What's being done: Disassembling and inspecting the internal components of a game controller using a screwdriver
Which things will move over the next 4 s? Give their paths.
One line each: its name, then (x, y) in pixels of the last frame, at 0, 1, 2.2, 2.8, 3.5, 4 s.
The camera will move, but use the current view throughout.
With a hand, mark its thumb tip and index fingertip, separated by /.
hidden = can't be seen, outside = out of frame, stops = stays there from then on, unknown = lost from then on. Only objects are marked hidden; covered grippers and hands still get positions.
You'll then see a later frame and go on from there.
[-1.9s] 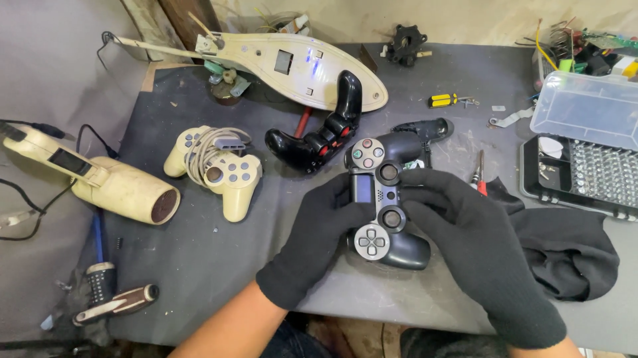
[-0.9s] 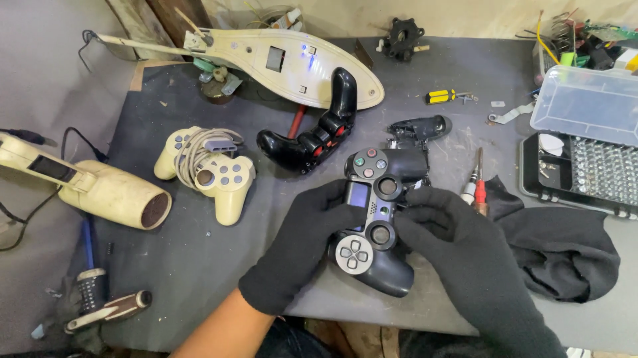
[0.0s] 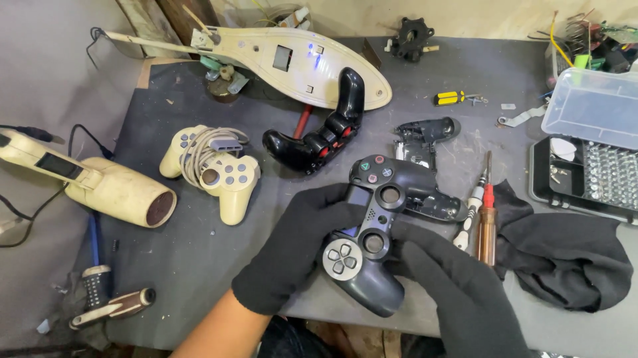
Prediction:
left hand: (366, 212)/(381, 207) (376, 223)/(390, 198) (365, 223)/(381, 204) (367, 232)/(385, 204) (371, 232)/(385, 208) (373, 226)/(385, 209)
right hand: (398, 248)/(380, 213) (410, 245)/(397, 231) (404, 250)/(391, 231) (390, 247)/(386, 229) (388, 241)/(378, 229) (393, 240)/(386, 244)

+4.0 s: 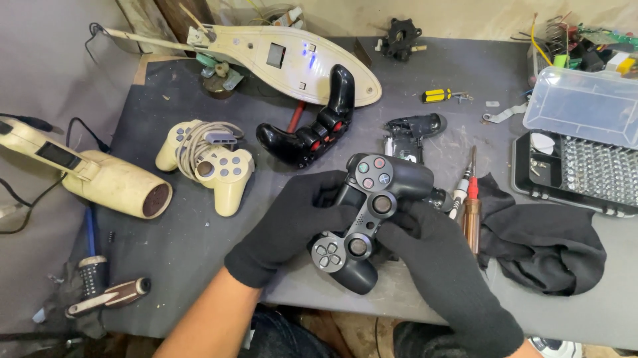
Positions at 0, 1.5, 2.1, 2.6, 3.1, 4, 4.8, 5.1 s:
black PS4-style game controller: (362, 217) (366, 218) (377, 202) (378, 200) (384, 198) (376, 202) (378, 195) (386, 188)
left hand: (360, 211)/(372, 195) (365, 207)/(372, 200) (356, 195)/(355, 170) (367, 228)/(368, 194) (374, 239)/(376, 194) (350, 202)/(371, 199) (356, 196)/(370, 187) (374, 225)/(367, 157)
right hand: (379, 225)/(373, 230) (378, 223)/(372, 222) (382, 220)/(373, 231) (389, 216)/(385, 223) (391, 206)/(388, 224) (389, 212)/(401, 235) (378, 209)/(374, 211) (393, 210)/(376, 207)

